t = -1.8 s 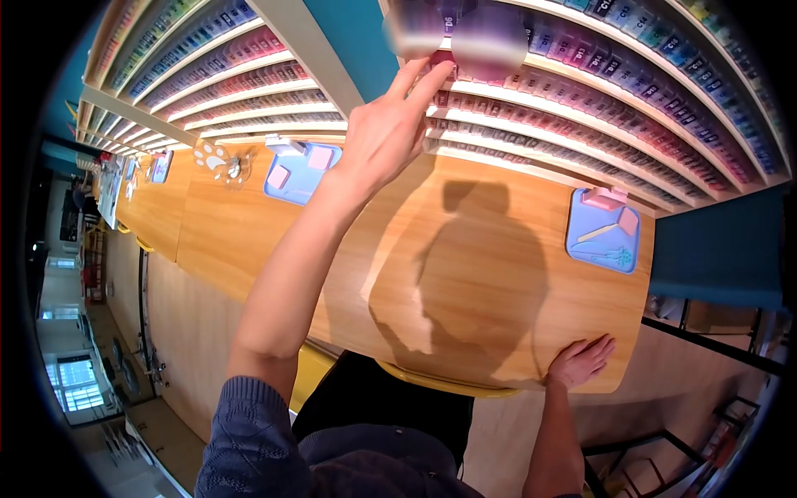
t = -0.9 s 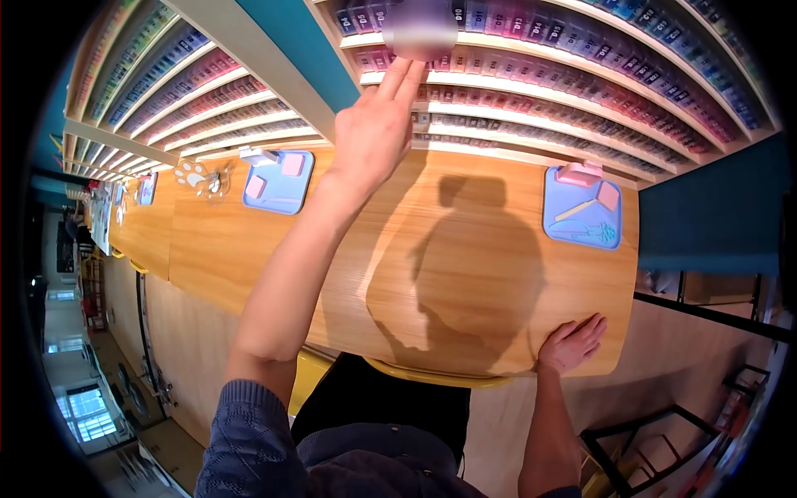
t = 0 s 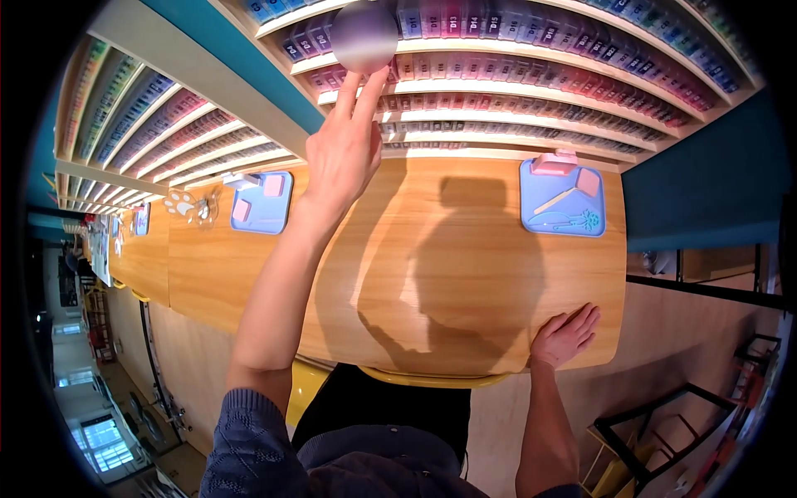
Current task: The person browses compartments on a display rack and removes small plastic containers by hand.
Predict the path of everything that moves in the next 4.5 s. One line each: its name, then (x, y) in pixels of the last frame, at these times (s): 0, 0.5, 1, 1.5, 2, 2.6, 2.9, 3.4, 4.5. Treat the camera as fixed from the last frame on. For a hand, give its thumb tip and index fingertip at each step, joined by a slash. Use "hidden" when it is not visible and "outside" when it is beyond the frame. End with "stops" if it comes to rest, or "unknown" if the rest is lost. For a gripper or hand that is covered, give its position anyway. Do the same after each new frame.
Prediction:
left hand: (367, 127)/(385, 71) (394, 120)/(408, 61) (394, 118)/(417, 63) (426, 118)/(447, 60) (441, 114)/(461, 57) (493, 109)/(516, 60) (480, 106)/(507, 60) (507, 104)/(539, 64) (565, 112)/(588, 74)

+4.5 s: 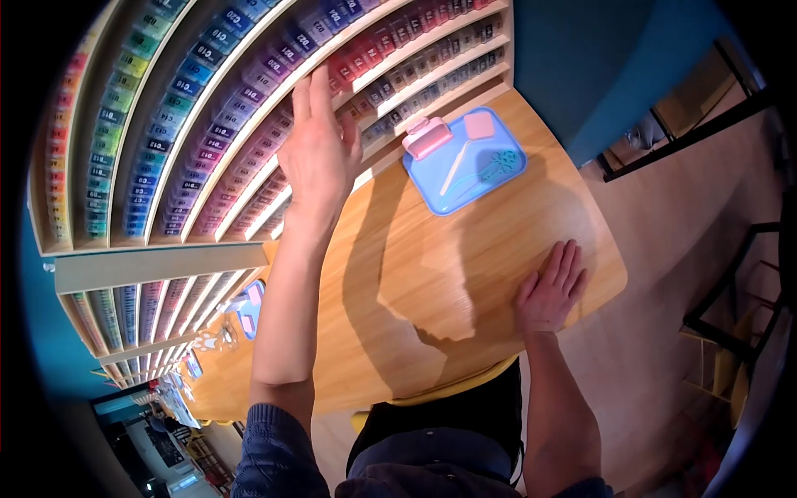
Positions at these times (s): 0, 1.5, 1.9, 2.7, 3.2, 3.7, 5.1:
left hand: (342, 115)/(325, 67) (347, 108)/(334, 58) (378, 96)/(363, 40) (377, 88)/(370, 35) (372, 107)/(385, 51) (380, 86)/(371, 33) (385, 40)/(367, 34)

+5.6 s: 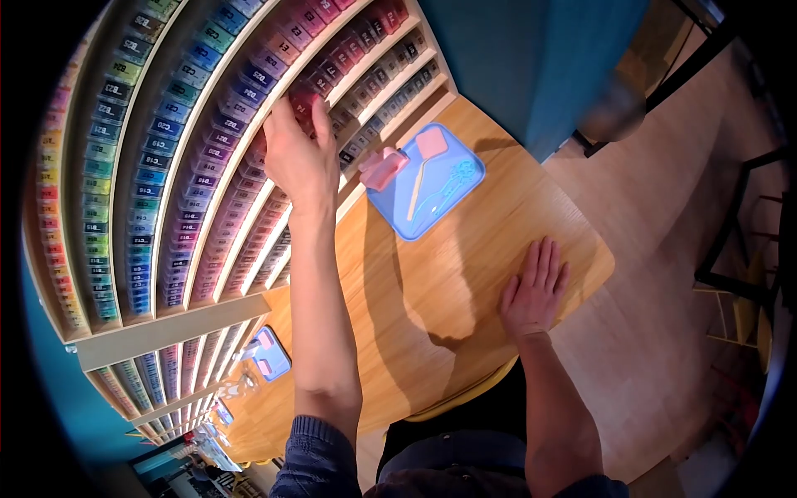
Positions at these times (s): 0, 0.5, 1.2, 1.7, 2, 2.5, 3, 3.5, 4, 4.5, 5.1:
left hand: (311, 102)/(292, 89) (307, 104)/(291, 94) (315, 99)/(301, 81) (318, 111)/(309, 76) (319, 117)/(313, 78) (324, 118)/(312, 78) (340, 96)/(310, 65) (354, 98)/(332, 50) (376, 75)/(354, 26) (370, 78)/(362, 30) (399, 60)/(382, 3)

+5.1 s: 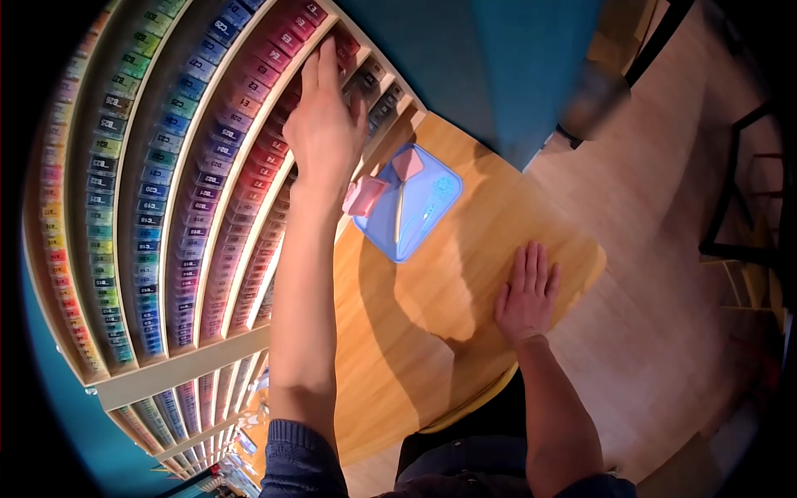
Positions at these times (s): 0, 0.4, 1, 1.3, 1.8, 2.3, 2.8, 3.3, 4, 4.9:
left hand: (354, 95)/(327, 43) (350, 95)/(341, 41) (352, 91)/(344, 37) (366, 65)/(337, 37) (364, 77)/(347, 46) (358, 81)/(353, 45) (359, 76)/(334, 35) (352, 57)/(336, 49) (350, 63)/(337, 37) (405, 331)/(391, 326)

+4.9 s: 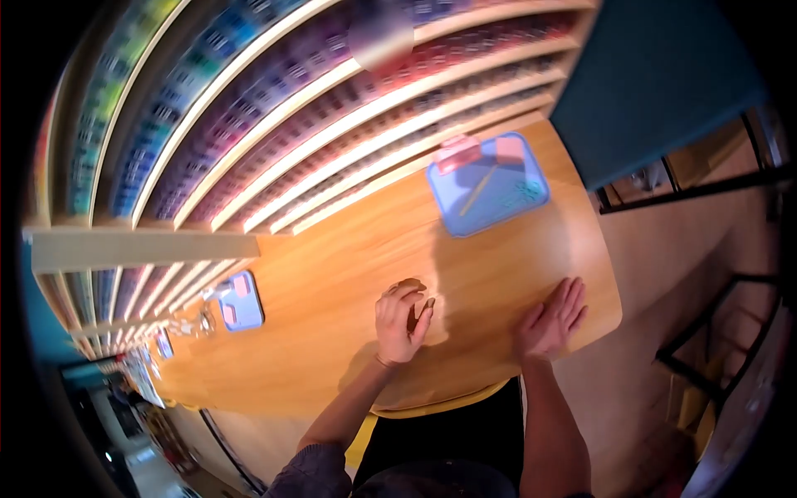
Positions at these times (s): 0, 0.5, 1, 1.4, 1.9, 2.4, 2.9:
clear container of pink beads: hidden hidden hidden hidden (239, 224) (251, 223) (264, 258)
left hand: (429, 308)/(420, 298) (335, 341)/(307, 332) stops
right hand: (540, 304)/(570, 278) (542, 301)/(569, 278) (552, 299)/(569, 275) (333, 294)/(315, 265) (256, 247)/(250, 224) (253, 236)/(261, 227) (273, 264)/(267, 255)

